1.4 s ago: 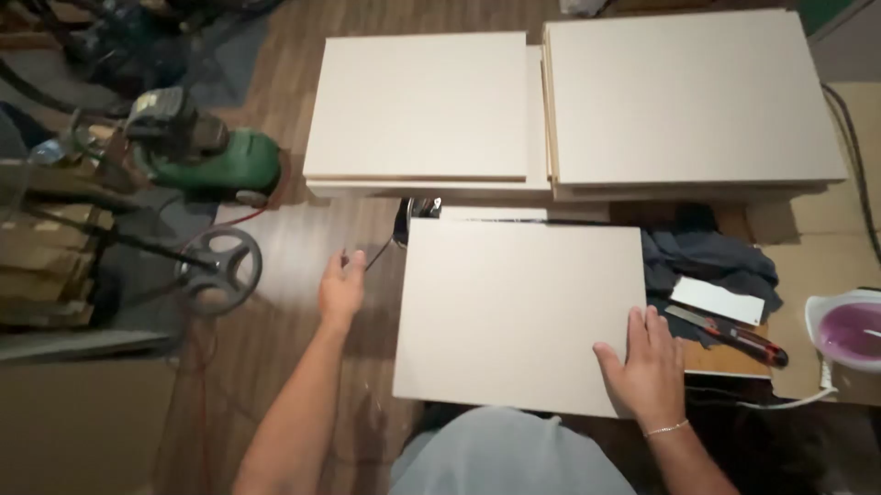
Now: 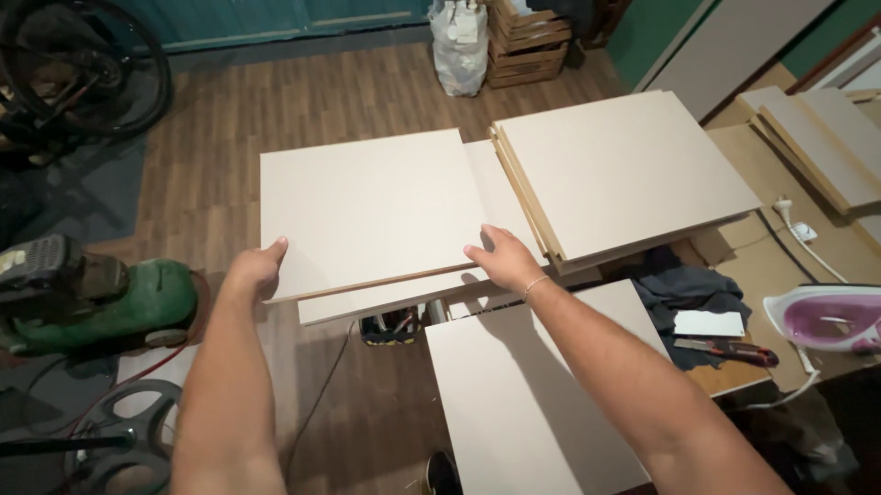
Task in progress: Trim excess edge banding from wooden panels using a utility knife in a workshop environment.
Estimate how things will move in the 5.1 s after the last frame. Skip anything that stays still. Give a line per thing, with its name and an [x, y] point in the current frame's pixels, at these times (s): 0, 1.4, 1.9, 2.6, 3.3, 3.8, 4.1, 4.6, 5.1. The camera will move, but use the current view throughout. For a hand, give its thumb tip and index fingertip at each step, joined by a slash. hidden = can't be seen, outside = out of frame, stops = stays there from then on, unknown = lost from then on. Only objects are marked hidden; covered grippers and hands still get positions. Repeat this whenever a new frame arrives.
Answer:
white laminated wooden panel: [372, 209] [364, 197] [467, 122] [652, 284] [628, 265] [617, 251] [609, 248] [614, 234] [615, 216]
left hand: [280, 240]/[272, 262] [249, 249]/[238, 255] [351, 270]/[314, 215] [654, 315]/[658, 324] [583, 293]/[601, 293] [531, 258]/[554, 251] [517, 241]/[547, 233] [544, 217]/[578, 206] [541, 213]/[556, 200]
right hand: [464, 248]/[486, 229] [481, 214]/[494, 215] [671, 137]/[650, 149] [776, 156]/[755, 162] [744, 216]/[732, 217] [733, 230]/[723, 229] [729, 242]/[721, 239] [732, 267]/[726, 263] [767, 222]/[760, 216]

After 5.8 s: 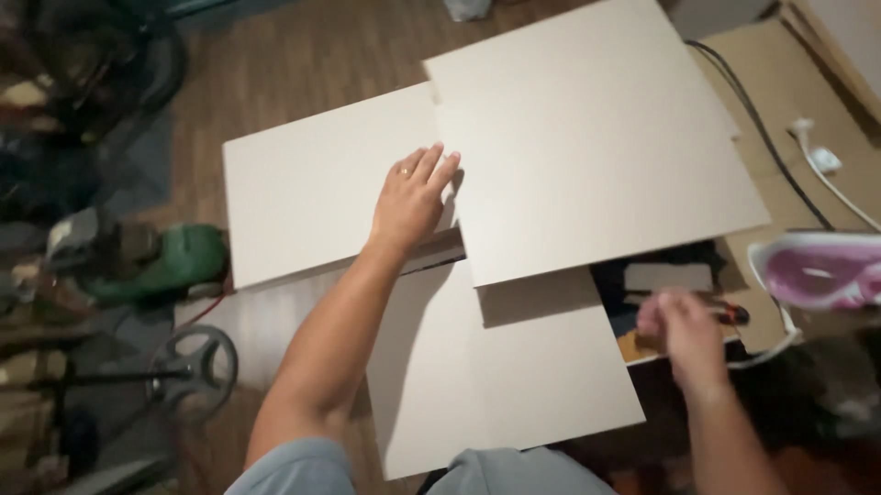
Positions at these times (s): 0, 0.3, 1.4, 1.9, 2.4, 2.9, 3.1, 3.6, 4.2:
white laminated wooden panel: [496, 357] [494, 357] [338, 377] [276, 253] [306, 184] [298, 188] [305, 186] [317, 184] [328, 187]
white laminated wooden panel: [599, 158] [586, 139] stops
left hand: [427, 190]/[454, 157] [376, 332]/[341, 304] [234, 452]/[249, 436] [206, 296]/[216, 295] [251, 222]/[257, 230] [239, 220]/[235, 226] [252, 235]/[244, 230] [259, 234]/[249, 229] [302, 263]/[286, 252]
right hand: [665, 298]/[648, 310] [617, 362]/[619, 373] [486, 373]/[484, 373] [402, 240]/[428, 253] [404, 178]/[453, 176] [407, 197]/[441, 184] [420, 201]/[448, 188] [432, 210]/[450, 186] [550, 344]/[548, 351]

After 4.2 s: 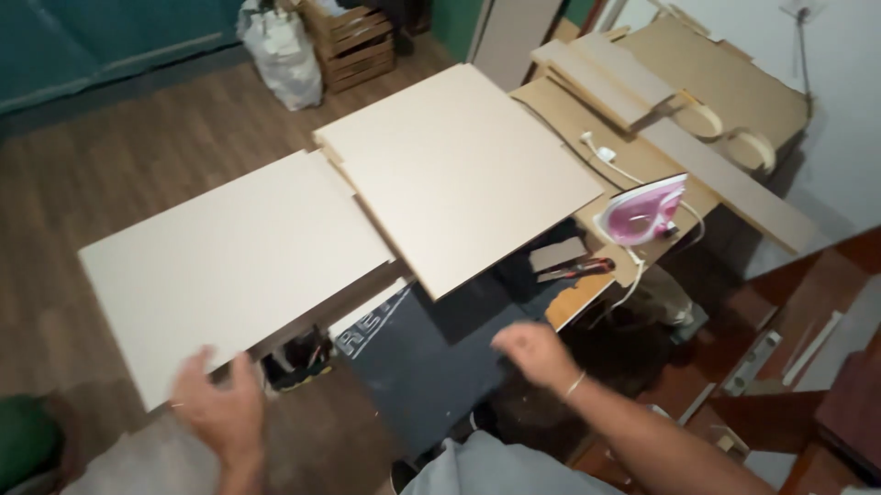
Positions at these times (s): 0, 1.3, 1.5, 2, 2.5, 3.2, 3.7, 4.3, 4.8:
white laminated wooden panel: [461, 179] [451, 205] [450, 291] [434, 412] [439, 370] [453, 357] [446, 357] [445, 354] [441, 347]
black and orange utility knife: [575, 271] [575, 271] [575, 271] [575, 271] [575, 271] [565, 270] [565, 280] [587, 312] [569, 311]
left hand: [237, 354]/[213, 350] [398, 291]/[386, 296] [386, 392]/[376, 384] outside [389, 466]/[381, 485] [469, 447]/[428, 407] outside outside outside
right hand: [498, 336]/[498, 344] [564, 169]/[569, 179] [575, 252]/[584, 270] [545, 368]/[560, 393] [535, 321]/[546, 341] [577, 287]/[577, 267] [581, 289]/[576, 278] [578, 314]/[573, 320] [559, 326]/[567, 328]

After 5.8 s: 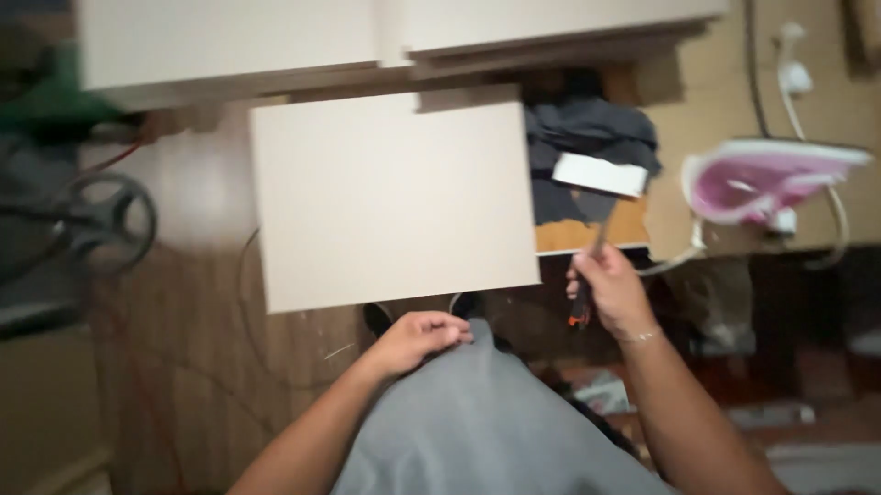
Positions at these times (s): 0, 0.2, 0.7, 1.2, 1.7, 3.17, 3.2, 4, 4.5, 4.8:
black and orange utility knife: [586, 275] [585, 304] [554, 307] [549, 305] [535, 306] [538, 300] [537, 301] [546, 304] stops
left hand: [460, 334]/[466, 326] [462, 274]/[463, 256] [470, 198]/[464, 151] [467, 198]/[460, 153] [474, 197]/[464, 150] [464, 191]/[455, 147] stops
right hand: [577, 258]/[580, 259] [580, 275]/[563, 281] [534, 290]/[522, 304] [520, 287]/[514, 306] [511, 293]/[503, 303] [514, 285]/[506, 295] [514, 286]/[506, 296] [519, 288]/[514, 304] stops

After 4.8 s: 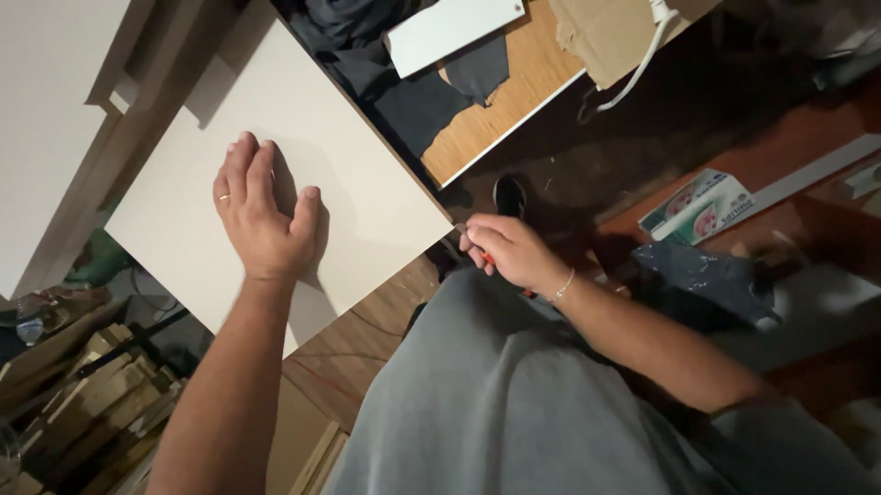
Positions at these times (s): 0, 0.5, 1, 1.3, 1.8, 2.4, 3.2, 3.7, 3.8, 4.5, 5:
black and orange utility knife: [489, 258] [486, 255] [505, 237] [487, 254] [476, 247] [474, 250] [481, 256] [520, 259] [513, 247] [475, 259] [463, 280]
left hand: [316, 188]/[269, 147] [315, 188]/[268, 150] [313, 187]/[266, 148] [314, 189]/[267, 149] [314, 190]/[269, 149] [314, 189]/[269, 148] [314, 188]/[269, 147] [319, 189]/[270, 147] [318, 189]/[269, 148] [325, 199]/[283, 152] [329, 199]/[291, 150]
right hand: [470, 232]/[465, 252] [465, 228]/[463, 251] [493, 201]/[482, 227] [468, 220]/[465, 238] [458, 221]/[452, 242] [458, 222]/[452, 243] [468, 236]/[464, 259] [499, 251]/[487, 232] [493, 231]/[475, 212] [468, 236]/[480, 200] [466, 232]/[464, 234]

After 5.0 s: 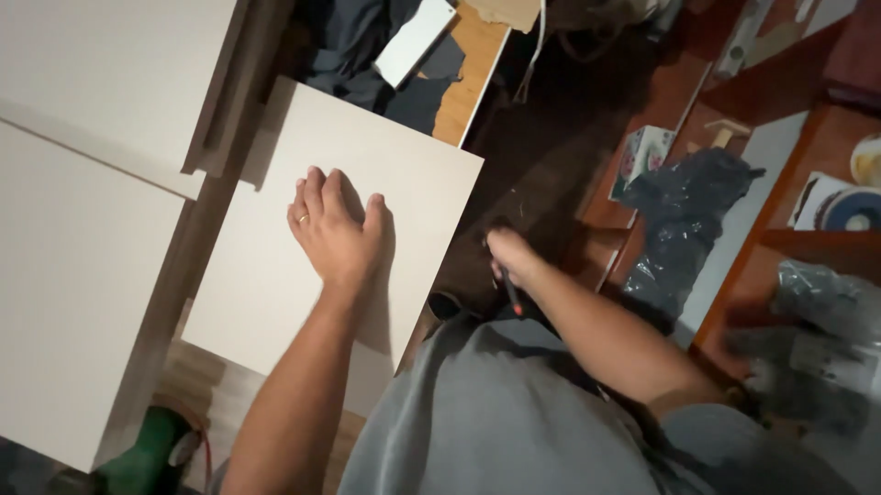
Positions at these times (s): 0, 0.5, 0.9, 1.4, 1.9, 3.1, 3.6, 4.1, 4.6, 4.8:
black and orange utility knife: [508, 283] [525, 245] [522, 168] [523, 161] [543, 193] [532, 200] [514, 171] [508, 162] stops
left hand: [380, 202]/[338, 174] [374, 199]/[333, 157] [362, 192]/[323, 155] [363, 192]/[321, 156] [363, 192]/[322, 155] [354, 200]/[323, 169] stops
right hand: [488, 238]/[487, 244] [519, 209]/[507, 218] [511, 158]/[506, 165] [504, 157]/[513, 165] [506, 167]/[502, 178] [508, 159]/[498, 174] [500, 155]/[504, 174] [501, 150]/[505, 168] stops

